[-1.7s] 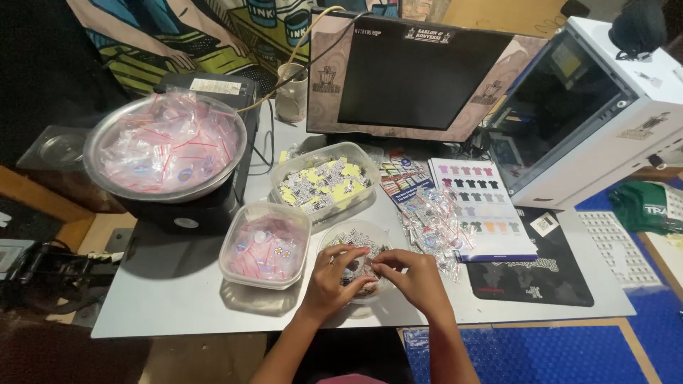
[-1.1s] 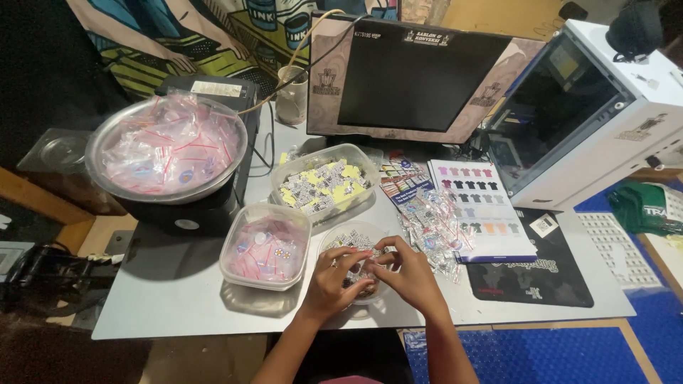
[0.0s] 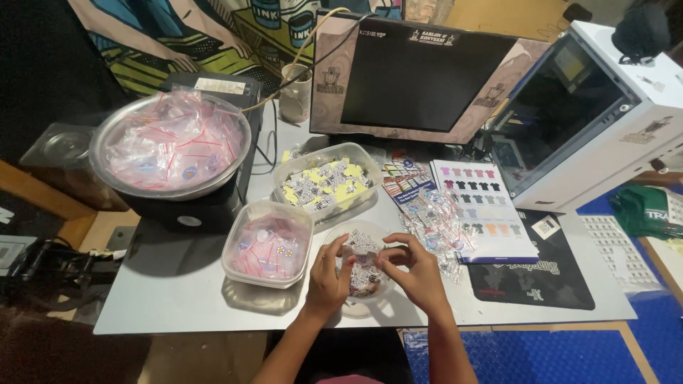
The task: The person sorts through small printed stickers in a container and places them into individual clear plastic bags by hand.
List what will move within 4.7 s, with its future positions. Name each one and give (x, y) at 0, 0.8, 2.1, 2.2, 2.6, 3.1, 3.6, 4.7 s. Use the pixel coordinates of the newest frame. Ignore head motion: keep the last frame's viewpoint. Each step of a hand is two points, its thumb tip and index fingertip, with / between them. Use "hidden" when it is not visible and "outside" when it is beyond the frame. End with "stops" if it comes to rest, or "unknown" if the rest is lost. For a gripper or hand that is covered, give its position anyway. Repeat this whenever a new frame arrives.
small printed sticker: hidden hidden hidden hidden hidden hidden (384, 252) (376, 265)
left hand: (352, 259)/(344, 237) (353, 261)/(347, 244) (384, 287)/(380, 260) (381, 284)/(378, 261) (378, 286)/(367, 252) (377, 278)/(363, 248) (377, 279)/(365, 251) (379, 281)/(370, 258)
right hand: (378, 261)/(384, 243) (378, 271)/(378, 248) (378, 271)/(370, 250) (373, 274)/(367, 251) (383, 258)/(373, 244) (370, 278)/(378, 272) (393, 256)/(386, 247) (376, 273)/(378, 267)

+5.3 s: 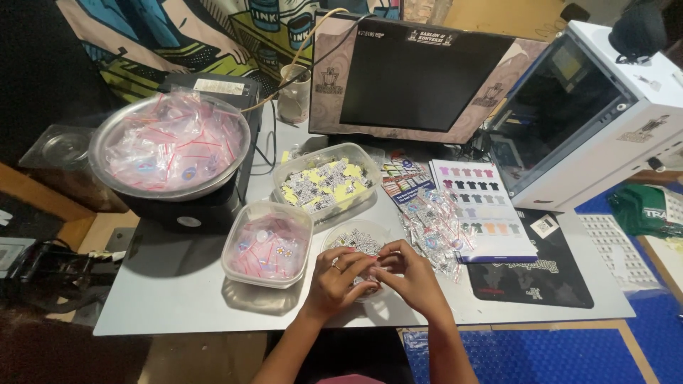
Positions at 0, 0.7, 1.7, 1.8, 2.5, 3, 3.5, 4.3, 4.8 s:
left hand: (378, 282)/(372, 259) (359, 265)/(347, 241) (364, 270)/(352, 245) (366, 273)/(356, 247) (356, 262)/(343, 240) (355, 263)/(344, 241) (355, 260)/(355, 245) (364, 270)/(351, 245) (369, 270)/(358, 246)
right hand: (371, 274)/(382, 259) (381, 267)/(391, 257) (380, 270)/(386, 251) (378, 270)/(385, 253) (385, 267)/(391, 247) (384, 271)/(386, 252) (379, 263)/(381, 249) (371, 274)/(370, 264) (379, 253)/(378, 247)

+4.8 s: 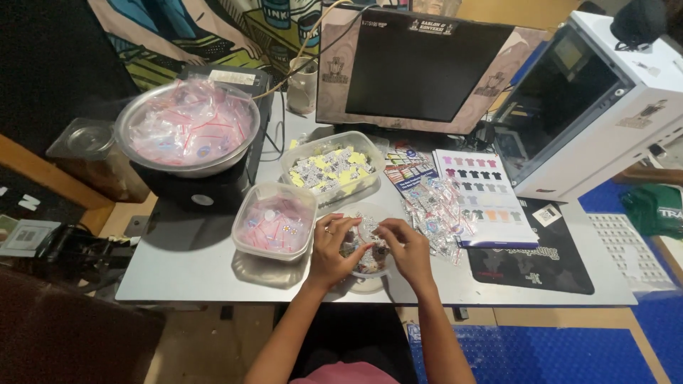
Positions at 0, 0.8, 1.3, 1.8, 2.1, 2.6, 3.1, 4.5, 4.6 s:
left hand: (370, 244)/(360, 221) (371, 250)/(370, 228) (371, 252)/(370, 231) (371, 251)/(369, 229) (370, 250)/(368, 228) (372, 244)/(360, 215) (345, 227)/(341, 210) (356, 236)/(348, 213) (354, 233)/(347, 212)
right hand: (380, 229)/(379, 224) (370, 243)/(370, 236) (368, 245)/(369, 220) (365, 242)/(366, 223) (364, 241)/(365, 226) (369, 237)/(369, 222) (369, 235)/(370, 229) (370, 244)/(372, 235) (370, 241)/(370, 235)

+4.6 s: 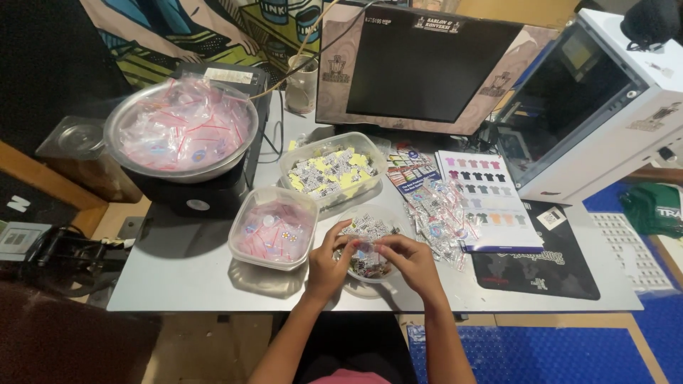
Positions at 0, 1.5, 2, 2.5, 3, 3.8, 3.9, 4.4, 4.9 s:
left hand: (357, 242)/(349, 220) (356, 242)/(348, 243) (367, 253)/(360, 239) (360, 244)/(359, 244) (363, 247)/(362, 244) (373, 255)/(368, 237) (374, 254)/(373, 250) (366, 258)/(367, 259) (363, 258)/(365, 258)
right hand: (374, 250)/(373, 243) (371, 253)/(371, 239) (390, 243)/(393, 234) (380, 249)/(382, 239) (379, 250)/(382, 246) (378, 248)/(382, 239) (377, 249)/(382, 236) (365, 256)/(368, 249) (366, 254)/(367, 251)

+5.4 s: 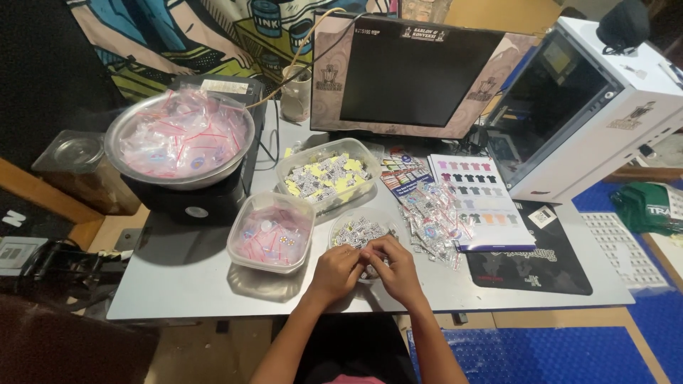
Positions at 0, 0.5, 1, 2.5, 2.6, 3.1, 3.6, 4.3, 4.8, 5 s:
small clear zip bag: (365, 261) (434, 208) (432, 205) hidden hidden hidden hidden hidden hidden hidden
small clear zip bag: hidden hidden hidden hidden hidden (364, 235) (364, 239) (386, 234) stops
left hand: (363, 259)/(363, 259) (378, 264)/(373, 240) (376, 264)/(375, 243) (308, 260)/(303, 241) (308, 260)/(302, 241) (356, 240)/(362, 241) (356, 230)/(357, 231) (279, 242)/(291, 231) (390, 247)/(393, 215) (390, 247)/(387, 222)
right hand: (363, 253)/(364, 251) (426, 206)/(433, 202) (396, 218)/(413, 202) (418, 211)/(421, 206) (416, 210)/(420, 207) (405, 219)/(403, 210) (367, 255)/(368, 249) (386, 234)/(390, 231) stops

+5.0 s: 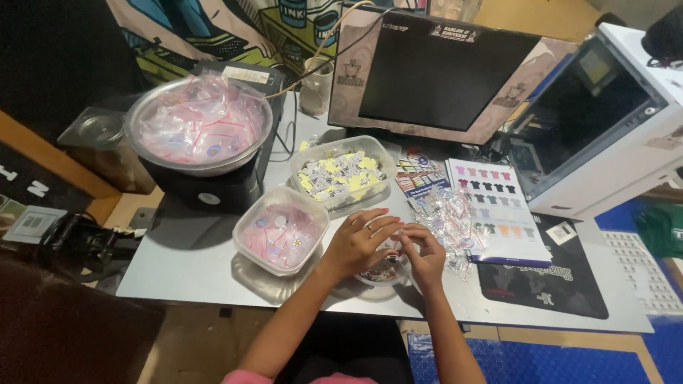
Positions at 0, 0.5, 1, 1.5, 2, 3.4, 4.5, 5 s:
small clear zip bag: (396, 240) (394, 239) (395, 238) (398, 239) (396, 241) (380, 228) (390, 230) (391, 231)
left hand: (400, 251)/(399, 225) (398, 244)/(396, 219) (396, 241)/(397, 219) (401, 245)/(400, 222) (400, 245)/(397, 221) (384, 227)/(383, 208) (392, 239)/(390, 215) (392, 238)/(390, 215)
right hand: (401, 236)/(402, 233) (397, 238)/(402, 237) (394, 239)/(401, 233) (403, 237)/(404, 240) (402, 241)/(395, 235) (385, 250)/(384, 246) (404, 225)/(414, 222) (397, 230)/(400, 220)

